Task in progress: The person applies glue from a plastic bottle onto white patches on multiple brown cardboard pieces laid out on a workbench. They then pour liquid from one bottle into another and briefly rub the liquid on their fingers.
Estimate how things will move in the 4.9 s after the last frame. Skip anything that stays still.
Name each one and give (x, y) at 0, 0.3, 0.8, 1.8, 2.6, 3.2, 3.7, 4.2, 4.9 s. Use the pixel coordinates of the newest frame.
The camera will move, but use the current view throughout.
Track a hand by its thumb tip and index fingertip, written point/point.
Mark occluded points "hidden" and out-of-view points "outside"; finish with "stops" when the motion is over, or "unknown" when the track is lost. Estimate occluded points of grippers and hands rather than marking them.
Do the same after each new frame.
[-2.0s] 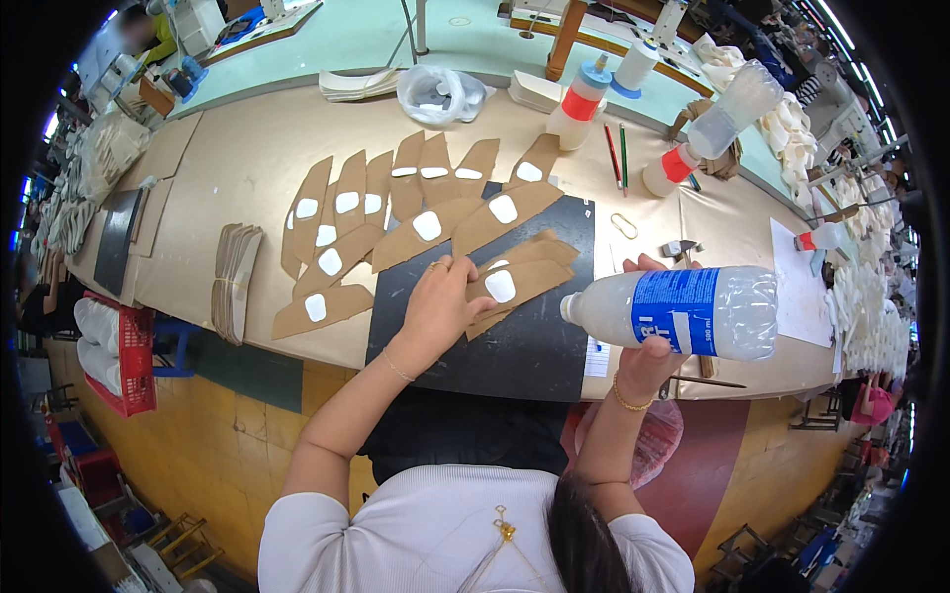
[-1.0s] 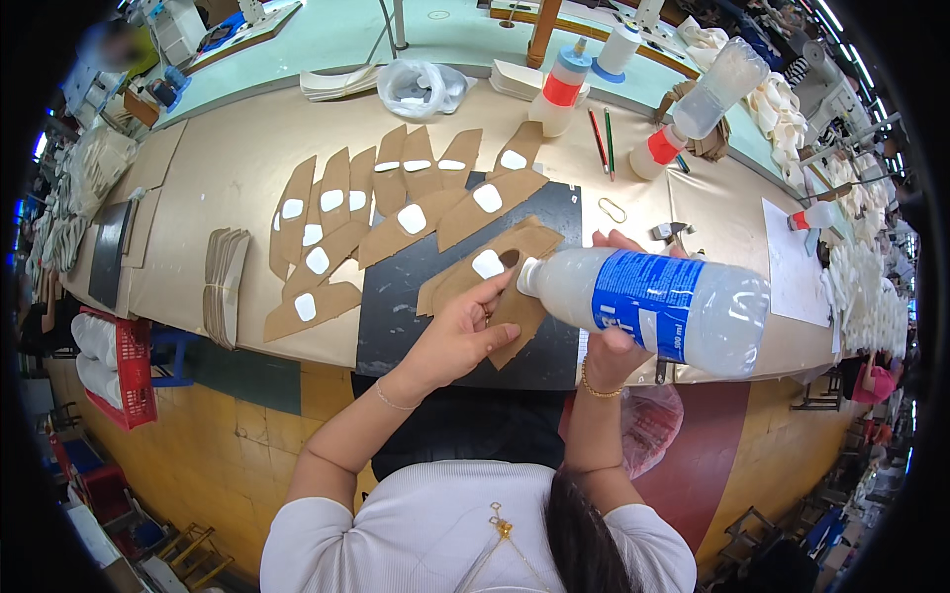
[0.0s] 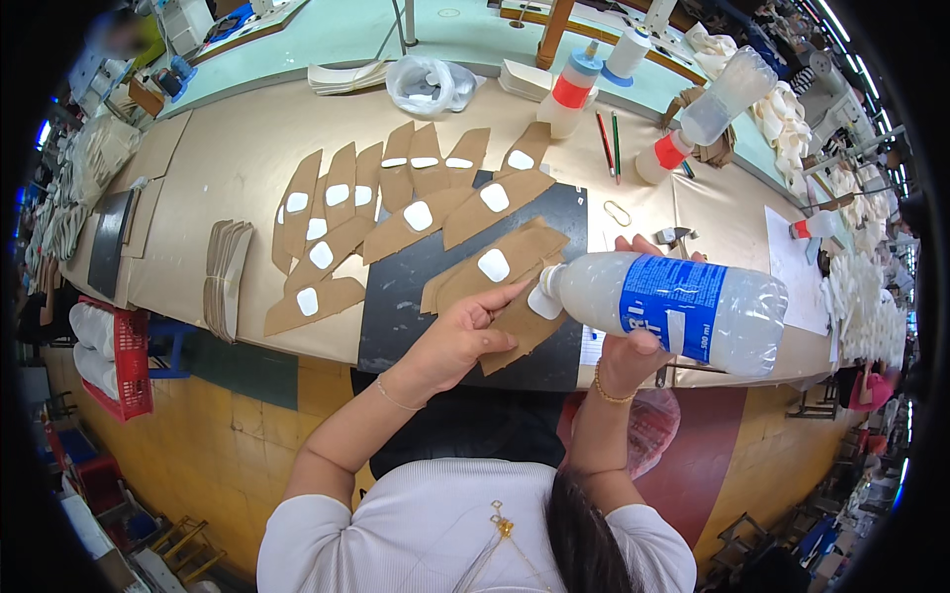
glue bottle with blue label: (668, 305) (658, 310) (658, 318) (674, 315) (679, 326) (679, 322) (682, 317) (686, 320) (674, 332)
brown cardboard piece with white patch: (534, 310) (524, 314) (520, 300) (396, 260) stops
brown cardboard piece with white patch: (494, 265) (494, 265) (494, 265) (529, 251) (508, 329) (505, 324) (502, 324) (522, 323) (538, 310)
left hand: (515, 341)/(530, 283) (518, 340)/(531, 279) (509, 335)/(524, 270) (521, 274)/(521, 241) (497, 343)/(493, 312) (486, 340)/(461, 328) (480, 339)/(457, 330) (506, 334)/(499, 320) (530, 341)/(537, 286)
right hand: (634, 343)/(693, 250) (613, 358)/(686, 250) (597, 357)/(686, 259) (641, 345)/(702, 257) (663, 360)/(698, 272) (658, 357)/(695, 270) (662, 354)/(694, 269) (671, 361)/(705, 270) (614, 382)/(701, 266)

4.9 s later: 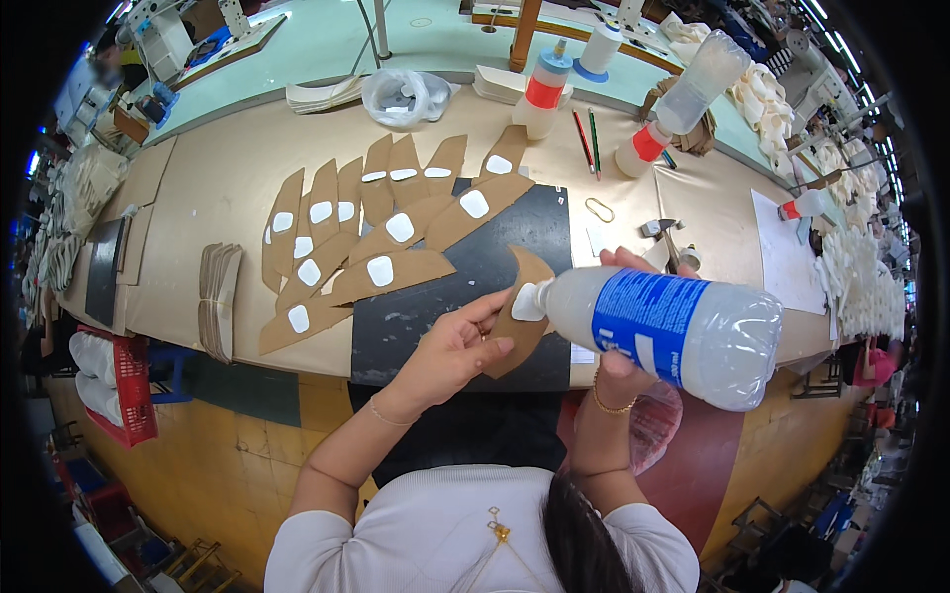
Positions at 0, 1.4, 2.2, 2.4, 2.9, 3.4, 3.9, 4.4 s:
glue bottle with blue label: (656, 325) (713, 312) (686, 319) (664, 330) (647, 334) (649, 325) (635, 326) (727, 324)
brown cardboard piece with white patch: (522, 311) (544, 197) stops
brown cardboard piece with white patch: hidden (492, 326) (502, 333) (512, 318) (521, 332) (519, 325) (515, 310) (531, 230)
left hand: (515, 343)/(520, 288) (488, 252)/(486, 226) (499, 343)/(486, 333) (503, 325)/(509, 307) (512, 349)/(522, 304) (512, 339)/(523, 295) (503, 331)/(509, 284) (509, 243)/(521, 211)
right hand: (596, 379)/(682, 256) (690, 336)/(742, 270) (668, 357)/(713, 262) (640, 379)/(691, 267) (585, 396)/(681, 266) (607, 383)/(681, 258) (571, 383)/(660, 259) (711, 348)/(755, 287)

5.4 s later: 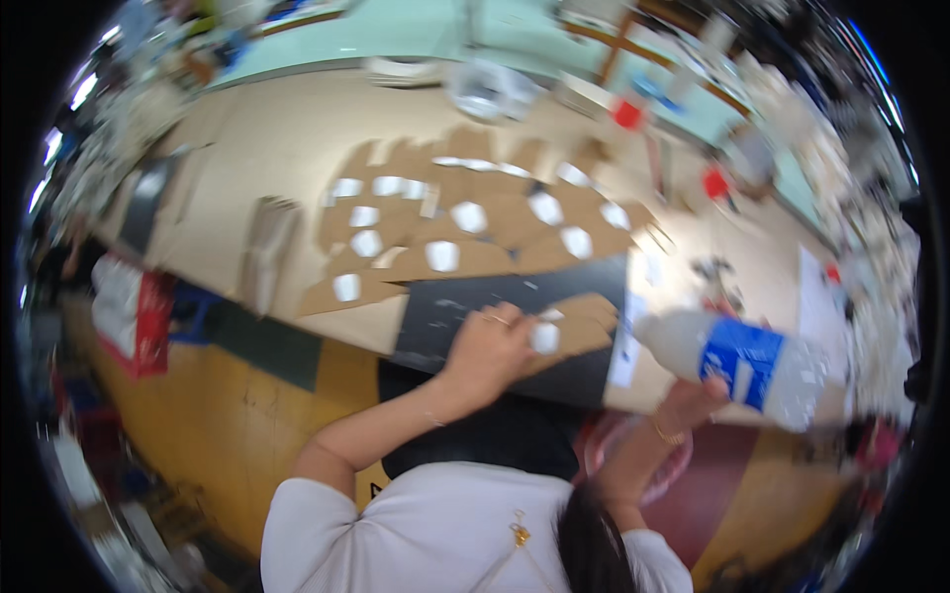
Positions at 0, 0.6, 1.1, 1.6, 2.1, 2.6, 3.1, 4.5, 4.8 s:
glue bottle with blue label: (733, 359) (741, 339) (749, 371) (707, 343) (711, 320) (698, 318) (685, 347) (709, 308) (710, 307)
brown cardboard piece with white patch: (545, 338) (578, 343) (593, 299) (576, 317) (571, 308) (561, 305) (551, 301) (382, 171) (382, 171)
left hand: (529, 354)/(535, 322) (572, 359)/(563, 342) (587, 333)/(604, 277) (578, 340)/(587, 288) (560, 340)/(585, 275) (558, 333)/(574, 273) (557, 339)/(563, 276) (561, 346)/(556, 310) (565, 351)/(560, 314)
right hand: (717, 381)/(762, 322) (735, 356)/(736, 292) (737, 426)/(781, 317) (687, 402)/(748, 298) (693, 397)/(741, 265) (665, 358)/(729, 263) (622, 410)/(728, 289) (698, 335)/(715, 268) (704, 334)/(716, 267)

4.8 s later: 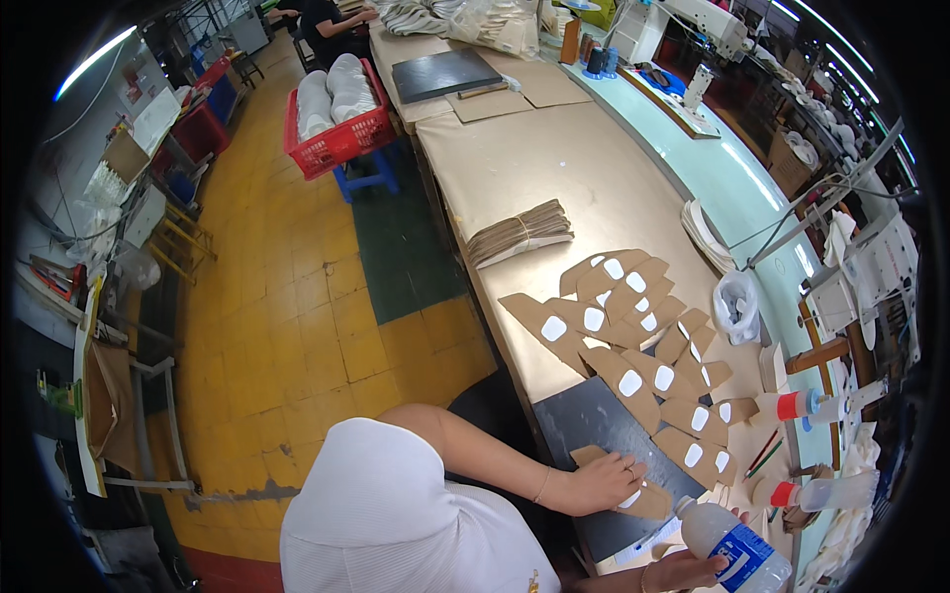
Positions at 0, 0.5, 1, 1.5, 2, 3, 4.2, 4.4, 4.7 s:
glue bottle with blue label: (733, 550) (732, 551) (729, 562) (732, 574) (723, 571) (716, 557) (729, 571) (733, 565) (727, 580)
brown cardboard piece with white patch: (631, 497) (632, 496) (646, 505) (682, 486) (676, 480) (676, 471) (666, 303) stops
left hand: (612, 506)/(636, 482) (616, 494)/(629, 478) (638, 509)/(639, 494) (675, 496)/(693, 482) (658, 500)/(689, 472) (658, 496)/(684, 468) (647, 317)/(640, 300) (635, 415)/(631, 408) (614, 495)/(629, 470)
right hand: (725, 559)/(751, 532) (725, 561)/(750, 534) (722, 571)/(750, 545) (727, 586)/(753, 550) (693, 582)/(759, 559) (666, 559)/(760, 546) (713, 574)/(759, 562) (714, 571)/(762, 556) (711, 586)/(757, 571)

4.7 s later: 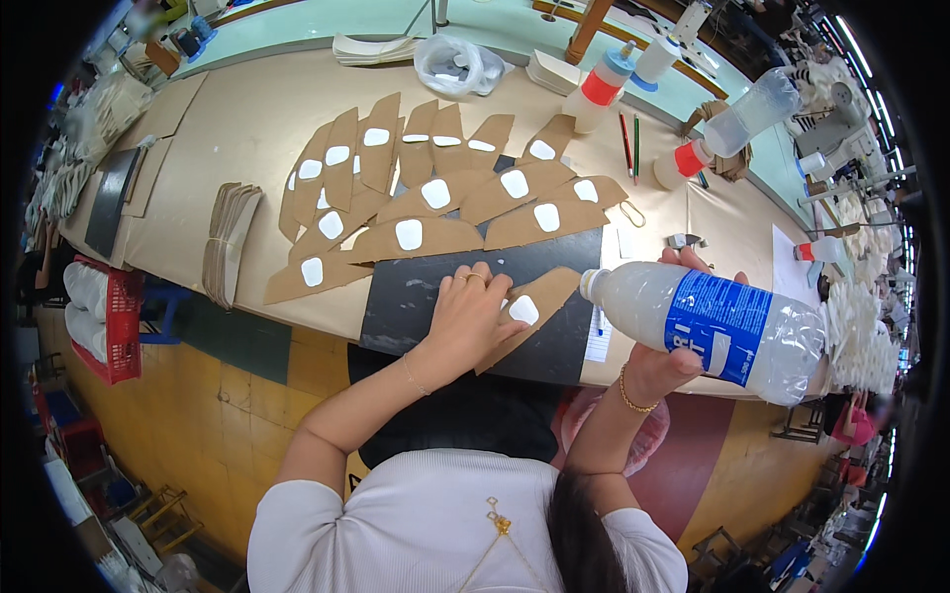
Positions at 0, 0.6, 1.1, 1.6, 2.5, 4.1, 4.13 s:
glue bottle with blue label: (710, 320) (711, 330) (683, 330) (673, 317) (722, 316) (691, 325) (688, 324)
brown cardboard piece with white patch: (524, 311) (563, 301) (572, 287) (557, 288) (540, 282) (285, 227) (285, 227)
brown cardboard piece with white patch: (464, 320) (464, 320) hidden hidden hidden (507, 325) (508, 325)
left hand: (519, 323)/(506, 292) (543, 319)/(535, 307) (551, 309)/(557, 267) (550, 322)/(558, 271) (515, 315)/(543, 259) (503, 339)/(491, 311) (504, 338)/(492, 313)
right hand: (688, 362)/(740, 271) (692, 364)/(742, 276) (641, 365)/(712, 272) (630, 364)/(701, 254) (704, 339)/(747, 275) (684, 357)/(712, 273) (679, 359)/(707, 272)

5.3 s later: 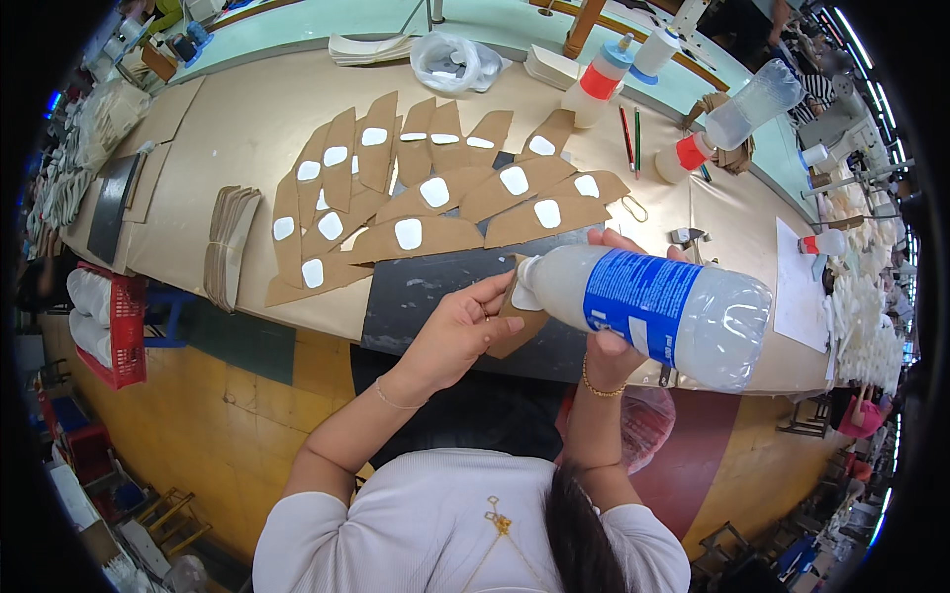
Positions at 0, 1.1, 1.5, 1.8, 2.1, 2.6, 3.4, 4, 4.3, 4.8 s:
glue bottle with blue label: (650, 304) (680, 306) (669, 299) (683, 287) (728, 293) (710, 249) (649, 195) (523, 47) (525, 53) (536, 52)
brown cardboard piece with white patch: (521, 304) (450, 300) (373, 291) (363, 299) stops
left hand: (519, 322)/(524, 269) (421, 308)/(448, 263) (341, 293)/(330, 260) (296, 291)/(277, 262) (385, 283)/(376, 256) (571, 328)/(585, 301) (601, 264)/(551, 166) (546, 53)/(511, 23) (547, 53)/(506, 27) (543, 67)/(497, 22)
right hand: (587, 355)/(669, 243) (651, 334)/(701, 255) (642, 329)/(688, 249) (692, 321)/(698, 242) (775, 332)/(749, 258) (681, 238)/(717, 237) (709, 204)/(646, 154) (674, 175)/(682, 165) (726, 111)/(770, 128) (719, 111)/(748, 112)

